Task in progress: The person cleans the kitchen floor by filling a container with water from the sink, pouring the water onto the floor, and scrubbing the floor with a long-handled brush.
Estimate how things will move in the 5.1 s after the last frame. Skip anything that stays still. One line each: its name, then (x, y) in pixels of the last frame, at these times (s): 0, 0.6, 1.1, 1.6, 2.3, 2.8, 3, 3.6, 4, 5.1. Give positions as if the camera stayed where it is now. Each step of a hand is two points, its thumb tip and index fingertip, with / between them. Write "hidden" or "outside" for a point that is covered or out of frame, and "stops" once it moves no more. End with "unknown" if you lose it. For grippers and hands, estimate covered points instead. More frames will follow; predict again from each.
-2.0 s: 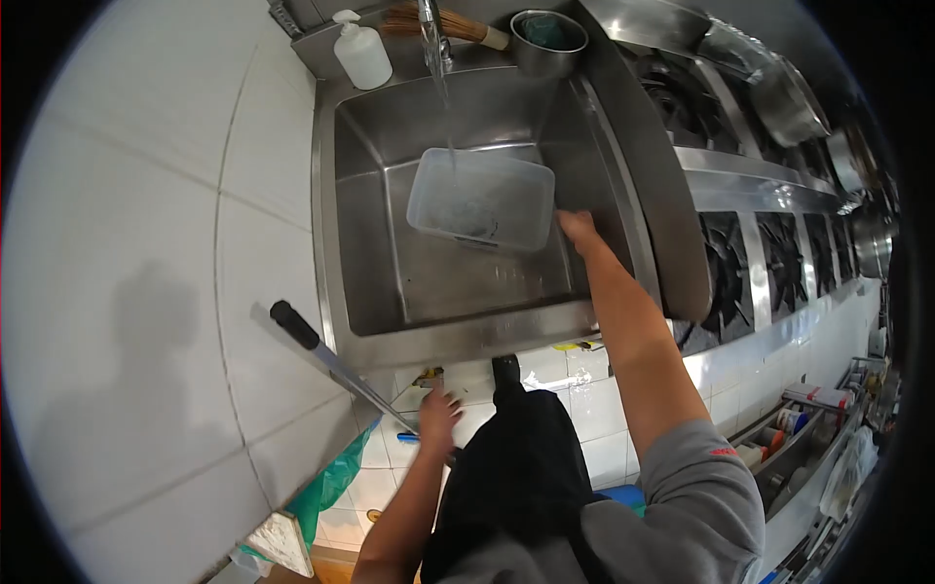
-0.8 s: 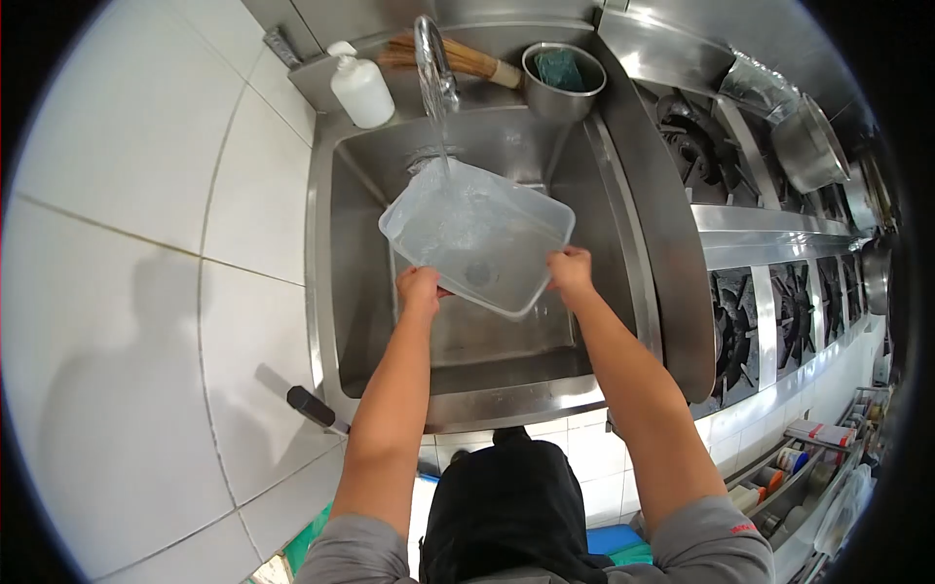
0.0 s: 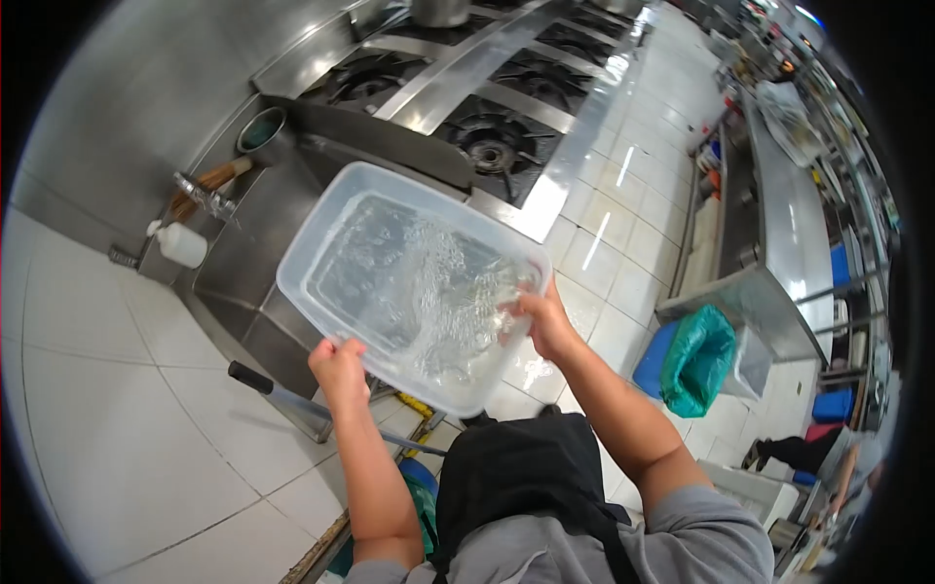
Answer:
clear plastic container: (415, 286) (606, 387) (653, 444) (623, 442) (634, 444) (528, 349) (502, 322) (572, 376) (614, 384) (668, 367)
long-handled blue floor brush: (321, 412) (321, 412) (321, 412) (321, 412) (321, 412) (321, 412) (321, 412) (459, 342) (390, 414) outside
left hand: (357, 346)/(353, 340) (572, 427)/(568, 433) (630, 466)/(627, 466) (605, 458)/(603, 460) (615, 466)/(614, 465) (515, 379)/(515, 378) (484, 351)/(484, 351) (470, 343)/(448, 349) (425, 406)/(425, 414) outside
right hand: (517, 308)/(524, 264) (673, 446)/(680, 406) (694, 487)/(703, 461) (667, 475)/(672, 454) (681, 471)/(685, 449) (562, 332)/(568, 306) (524, 294)/(531, 270) (631, 373)/(628, 354) (625, 373)/(642, 351) (700, 364)/(710, 354)

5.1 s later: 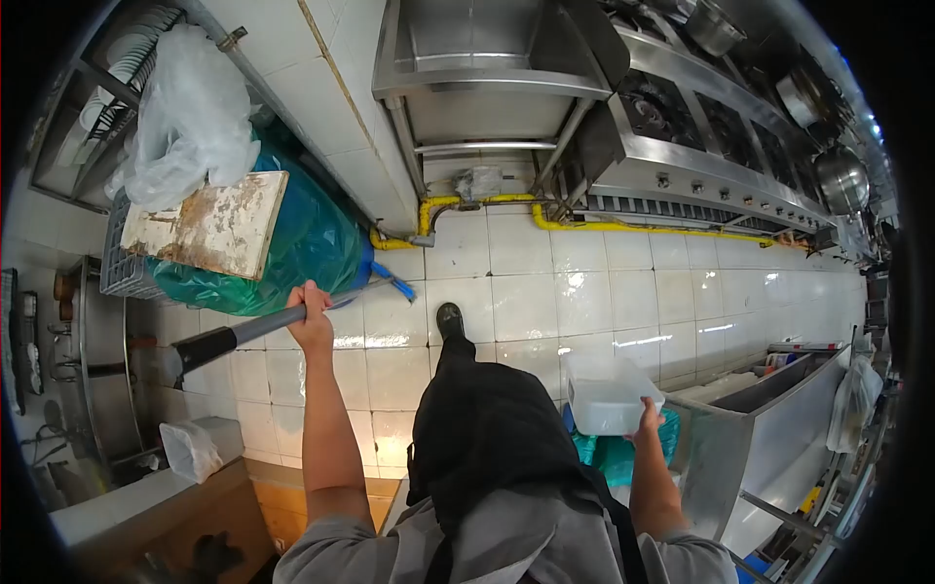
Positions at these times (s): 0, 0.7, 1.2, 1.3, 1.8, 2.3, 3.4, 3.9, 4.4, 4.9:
clear plastic container: (611, 394) (553, 114) (474, 65) stops
long-handled blue floor brush: (289, 314) (272, 233) (275, 220) (292, 209) (539, 308) (572, 323) (594, 275) (618, 264) (634, 282) (733, 316)
left hand: (308, 283)/(314, 305) (294, 207)/(294, 226) (299, 193)/(298, 210) (322, 183)/(321, 197) (521, 303)/(506, 306) (557, 309)/(547, 313) (582, 279)/(568, 283) (607, 276)/(595, 278) (611, 283)/(599, 286) (702, 327)/(689, 325)
right hand: (644, 396)/(655, 411) (602, 103)/(591, 113) (481, 65)/(502, 81) (477, 74)/(490, 79) (682, 330)/(683, 339) (686, 381)/(688, 384) (796, 296)/(776, 315) (758, 265)/(748, 283) (776, 287)/(763, 302) (865, 363)/(854, 351)

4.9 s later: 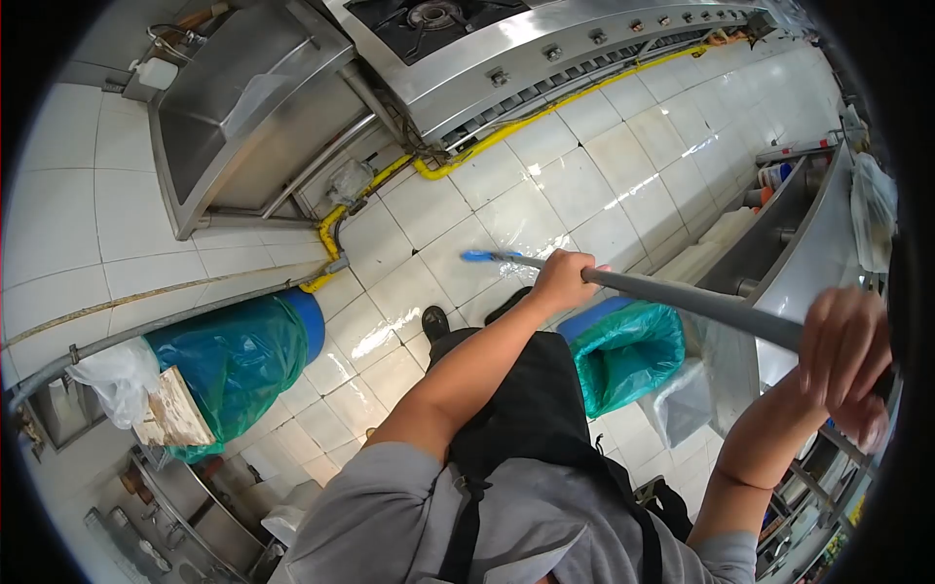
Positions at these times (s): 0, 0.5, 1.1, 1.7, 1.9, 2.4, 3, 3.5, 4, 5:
long-handled blue floor brush: (614, 280) (605, 221) (607, 178) (612, 201) (608, 221) (629, 241) (422, 259) (215, 301) (213, 257) (167, 231)
left hand: (602, 272)/(581, 278) (580, 210)/(564, 223) (573, 198)/(559, 208) (582, 223)/(568, 230) (578, 230)/(566, 237) (597, 243)/(587, 249) (404, 278)/(398, 265) (253, 308)/(248, 313) (239, 263)/(238, 275) (245, 130)/(246, 143)
right hand: (856, 456)/(844, 408) (727, 422)/(749, 392) (732, 402)/(755, 366) (726, 437)/(743, 402) (703, 436)/(719, 407) (732, 440)/(735, 415) (721, 480)/(677, 326) (318, 278)/(309, 267) (212, 201)/(215, 196) (288, 83)/(297, 76)

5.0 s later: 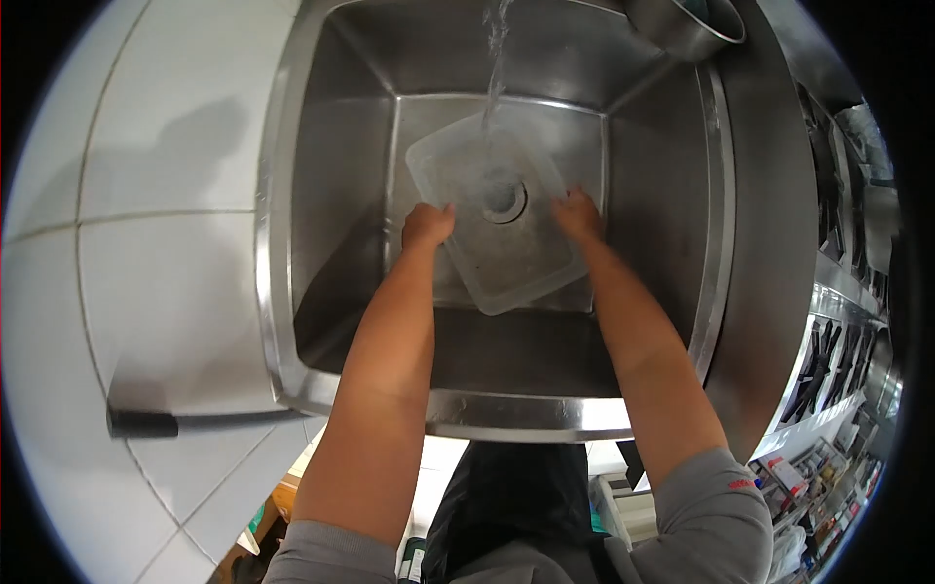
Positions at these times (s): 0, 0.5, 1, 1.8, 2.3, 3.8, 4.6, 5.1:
clear plastic container: (497, 209) (481, 182) (530, 320) (536, 550) (540, 570) (510, 479) (513, 487) (538, 540)
left hand: (448, 210)/(434, 223) (411, 178)/(406, 197) (327, 318)/(329, 340) (492, 546)/(482, 548) (518, 562)/(510, 562) (475, 472)/(474, 455) (459, 469)/(460, 442) (320, 526)/(313, 506)
right hand: (555, 198)/(570, 192) (554, 172)/(560, 182) (699, 347)/(696, 329) (576, 569)/(579, 573) outside (545, 495)/(547, 495) (554, 526)/(554, 504) outside

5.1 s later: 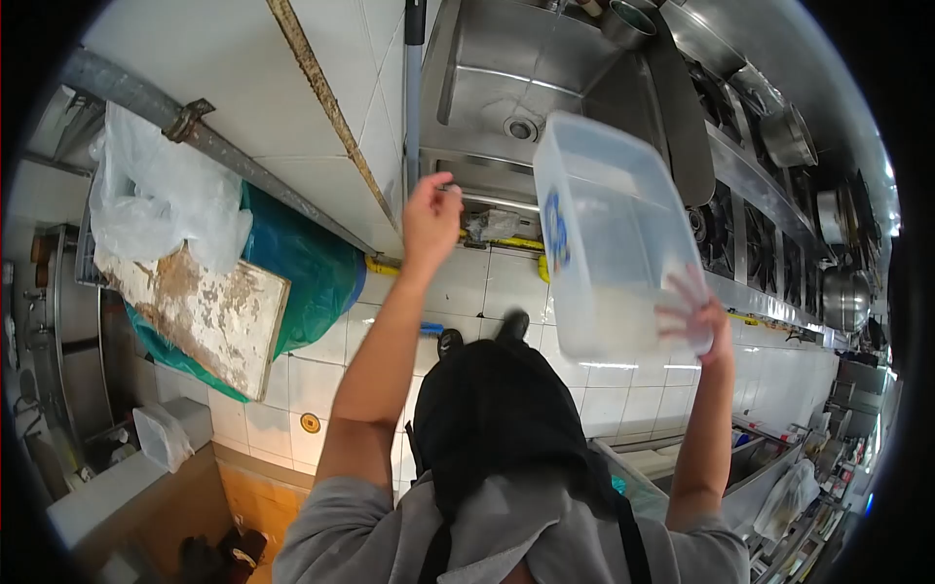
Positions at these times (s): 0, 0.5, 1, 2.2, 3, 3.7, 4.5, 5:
clear plastic container: (621, 241) (534, 82) (531, 100) stops
long-handled blue floor brush: (412, 146) (412, 146) (412, 146) (412, 146) (414, 195) (515, 360) (564, 429) (618, 428)
left hand: (458, 190)/(451, 178) (448, 184)/(433, 162) outside (267, 60)/(222, 43) (400, 173)/(379, 138) (471, 378)/(458, 362) (562, 408)/(562, 405) (648, 412)/(642, 412)
right hand: (701, 316)/(688, 265) (572, 90)/(570, 95) (560, 54)/(558, 68) outside (405, 54)/(411, 38) (638, 416)/(615, 437) (686, 498)/(678, 500) (733, 520)/(717, 524)

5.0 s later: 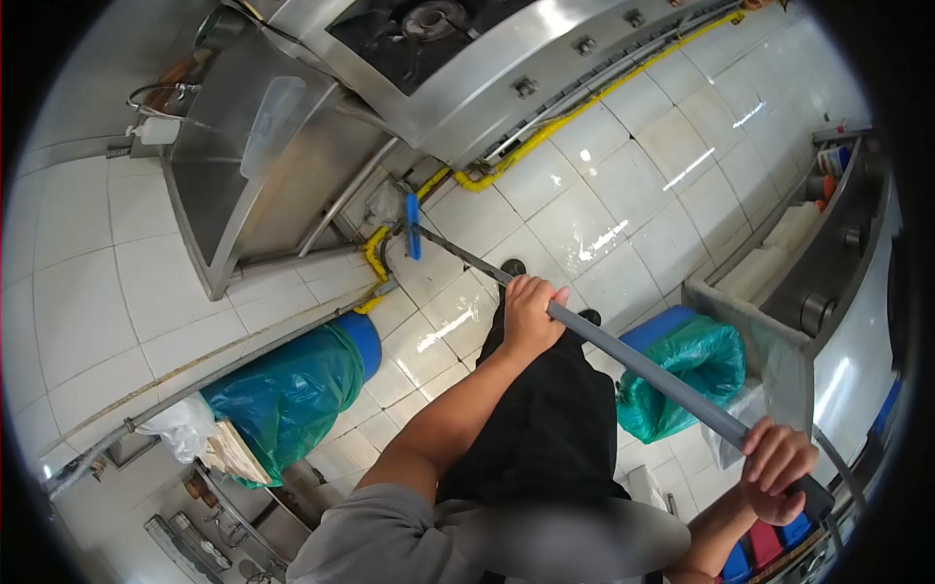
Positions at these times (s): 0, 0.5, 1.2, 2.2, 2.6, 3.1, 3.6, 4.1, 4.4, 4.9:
long-handled blue floor brush: (577, 323) (565, 273) (587, 299) (558, 339) (554, 352) (554, 317) (560, 326) (568, 340) (563, 318) (573, 372)
left hand: (566, 291)/(551, 301) (513, 190)/(484, 203) (556, 255)/(542, 263) (569, 307)/(561, 313) (587, 325)/(578, 330) (578, 300)/(569, 306) (584, 308)/(575, 313) (603, 320)/(594, 324) (586, 300)/(577, 304) (605, 350)/(596, 352)

